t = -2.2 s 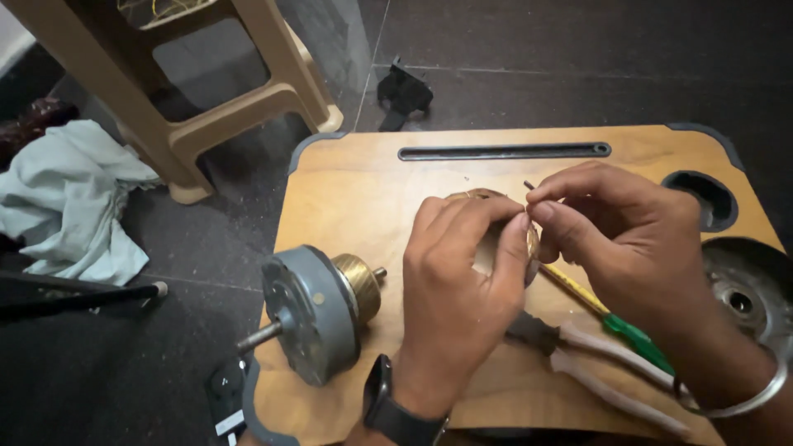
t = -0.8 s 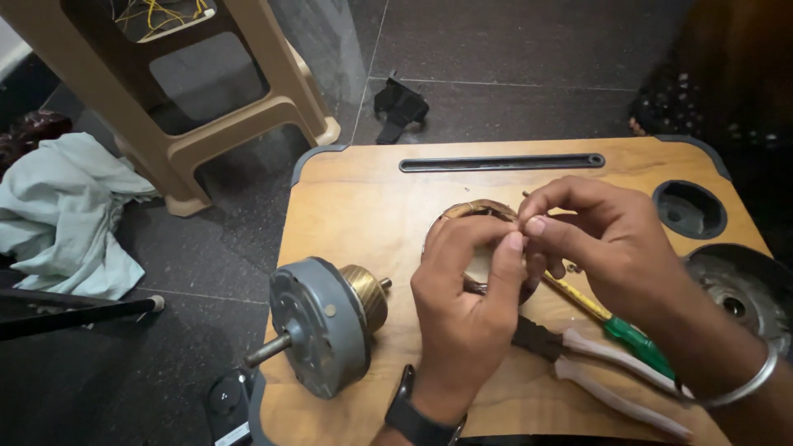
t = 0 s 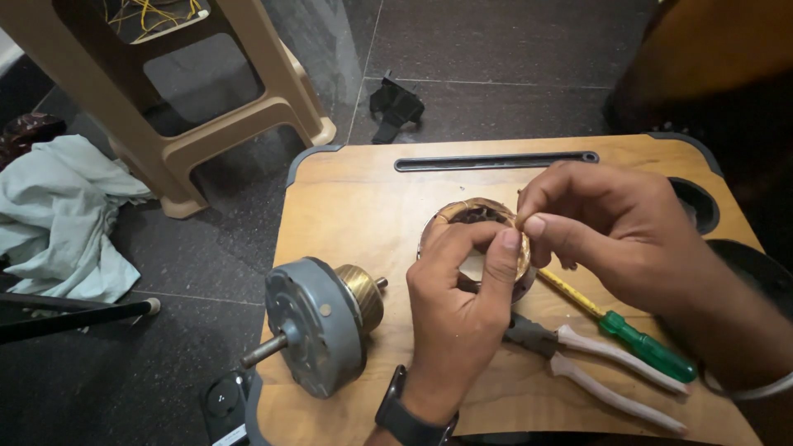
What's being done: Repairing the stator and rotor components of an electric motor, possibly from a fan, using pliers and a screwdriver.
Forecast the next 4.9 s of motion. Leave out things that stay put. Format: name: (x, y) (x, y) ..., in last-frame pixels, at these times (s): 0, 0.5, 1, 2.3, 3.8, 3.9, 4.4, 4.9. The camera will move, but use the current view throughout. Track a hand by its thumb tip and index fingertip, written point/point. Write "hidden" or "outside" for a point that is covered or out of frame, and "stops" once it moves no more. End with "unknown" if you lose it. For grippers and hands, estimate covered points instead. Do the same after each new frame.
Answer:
thin copper winding wire: (518, 229) (516, 236) (526, 243) (541, 248) (522, 252) (522, 254) (521, 254) (530, 256)
left hand: (513, 235)/(508, 236) (525, 246)/(511, 246) (512, 244)/(519, 226) (525, 266)/(524, 254) (510, 254)/(510, 246) (513, 251)/(511, 244) (508, 256)/(508, 248) (519, 254)/(511, 246)
right hand: (534, 230)/(524, 222) (526, 232)/(515, 234) (534, 253)/(545, 240) (567, 231)/(562, 252) (583, 222)/(585, 248) (574, 242)/(596, 210) (598, 239)/(591, 241) (549, 271)/(555, 250)

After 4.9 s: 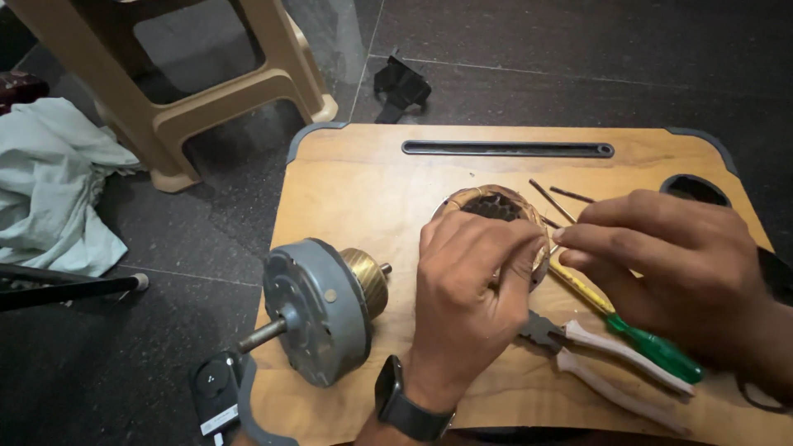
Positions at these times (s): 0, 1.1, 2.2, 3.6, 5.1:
thin copper winding wire: (550, 247) (554, 245) (567, 255) (543, 249) (547, 325)
left hand: (541, 244)/(534, 235) (545, 236)/(539, 221) (560, 221)/(563, 218) (519, 226)/(513, 219) (492, 265)/(479, 216)
right hand: (565, 264)/(574, 242) (565, 256)/(589, 242) (557, 279)/(581, 272) (567, 273)/(566, 267) (604, 342)/(609, 331)

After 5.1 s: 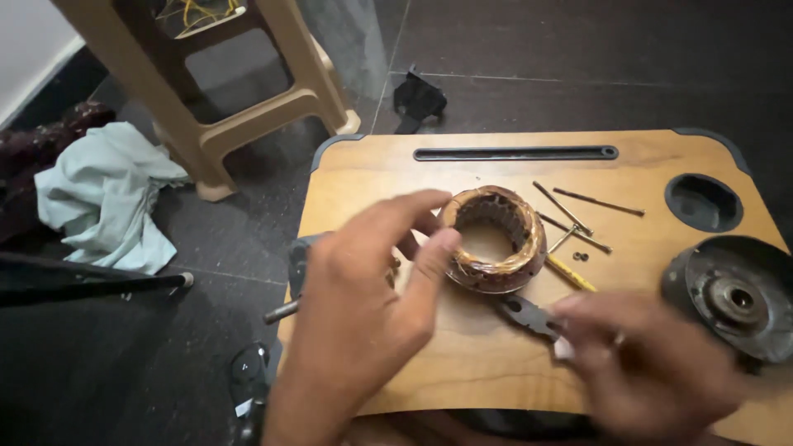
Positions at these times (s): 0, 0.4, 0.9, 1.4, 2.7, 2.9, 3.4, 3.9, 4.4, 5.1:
thin copper winding wire: (508, 291) (482, 259) (511, 283) (540, 220) (514, 246) (525, 257) (532, 294) (502, 304) (484, 295) (497, 301)
left hand: (448, 234)/(443, 197) (463, 263)/(448, 246) (493, 229)/(486, 224) (510, 201)/(498, 213) (485, 262)/(465, 274) (519, 287)/(498, 298) (537, 303)/(541, 284) (511, 316)/(528, 307) (519, 303)/(514, 304) (516, 307)/(536, 328)
right hand: (570, 313)/(573, 302) (513, 257)/(508, 215) (467, 323)/(487, 323) (584, 221)/(575, 219) (551, 219)/(546, 220) (553, 224)/(546, 222) (550, 309)/(551, 302) (536, 339)/(535, 330) (548, 331)/(531, 327) (521, 321)/(528, 315)

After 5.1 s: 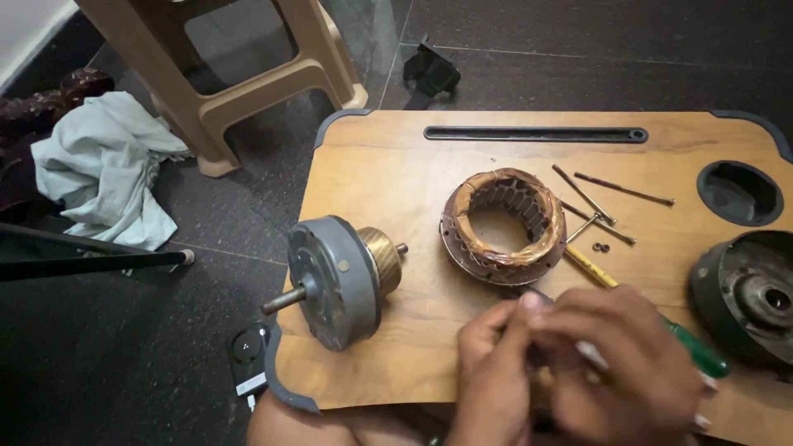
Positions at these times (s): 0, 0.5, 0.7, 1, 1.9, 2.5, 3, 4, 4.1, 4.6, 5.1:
thin copper winding wire: (511, 295) (504, 301) (505, 303) (500, 293) (505, 291) (495, 291) (500, 299) (497, 293) (495, 294) (499, 286) (501, 306)
left hand: (530, 302)/(550, 324) (492, 329)/(520, 331) (506, 317)/(517, 324) (512, 314)/(517, 317) (502, 318)/(502, 307) (491, 309)/(505, 306) (498, 323)/(507, 307) (497, 314)/(503, 318) (498, 314)/(500, 319) (523, 321)/(525, 306) (535, 313)/(537, 297)
right hand: (537, 318)/(545, 312) (540, 351)/(526, 337) (537, 352)/(519, 341) (540, 304)/(522, 288) (528, 319)/(533, 307) (510, 346)/(527, 329) (520, 331)/(512, 313) (496, 356)/(508, 341) (521, 355)/(528, 350) (492, 332)/(498, 314) (553, 328)/(547, 308)

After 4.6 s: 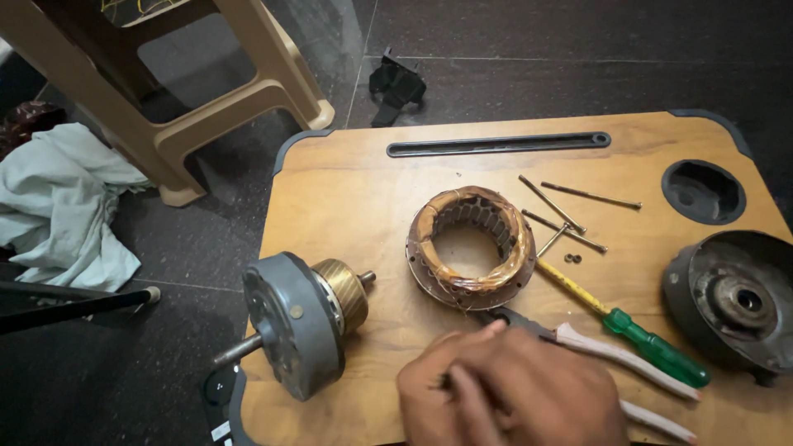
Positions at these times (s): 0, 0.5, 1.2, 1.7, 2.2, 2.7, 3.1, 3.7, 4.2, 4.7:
thin copper winding wire: (471, 320) (475, 339) (503, 332) (497, 334) (489, 320) (497, 321) (498, 328) (474, 323) (485, 324) (465, 325)
left hand: (499, 355)/(500, 337) (510, 347)/(512, 328) (464, 345)/(503, 326) (487, 344)/(502, 353) (525, 337)/(535, 330) (510, 338)/(525, 325) (498, 346)/(520, 327) (501, 350)/(501, 363) (464, 373)/(515, 346) (478, 363)/(487, 367)
right hand: (465, 374)/(470, 355) (531, 359)/(524, 337) (545, 352)/(538, 346) (541, 341)/(543, 337) (513, 371)/(509, 371) (524, 367)/(515, 359) (537, 360)/(529, 362) (513, 383)/(517, 373) (502, 393)/(509, 383) (506, 391)/(510, 380)

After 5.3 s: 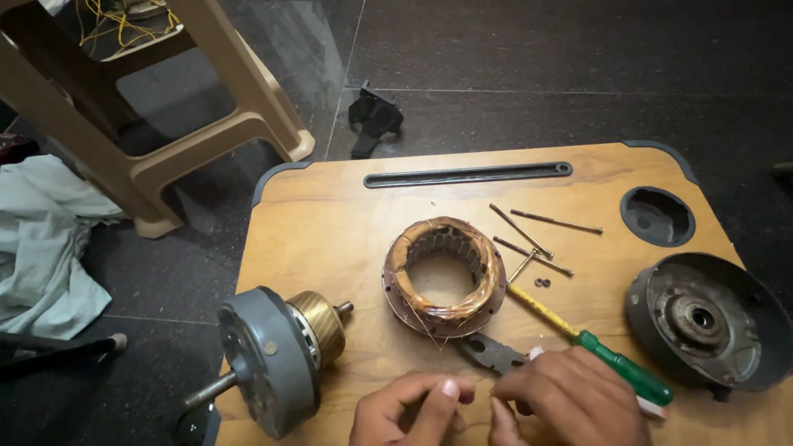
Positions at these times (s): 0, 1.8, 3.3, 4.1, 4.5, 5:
thin copper winding wire: (441, 349) (451, 332) (462, 224) (483, 210) (480, 200) (488, 203)
left hand: (449, 383)/(463, 378) (501, 350)/(499, 345) (383, 226)/(404, 219) (452, 139)/(444, 77) (419, 109)/(423, 46) (362, 413)/(336, 262)
right hand: (502, 396)/(509, 388) (533, 444)/(535, 440) (543, 211)/(518, 196) (491, 193)/(468, 163) (480, 182)/(462, 167) (540, 173)/(519, 161)

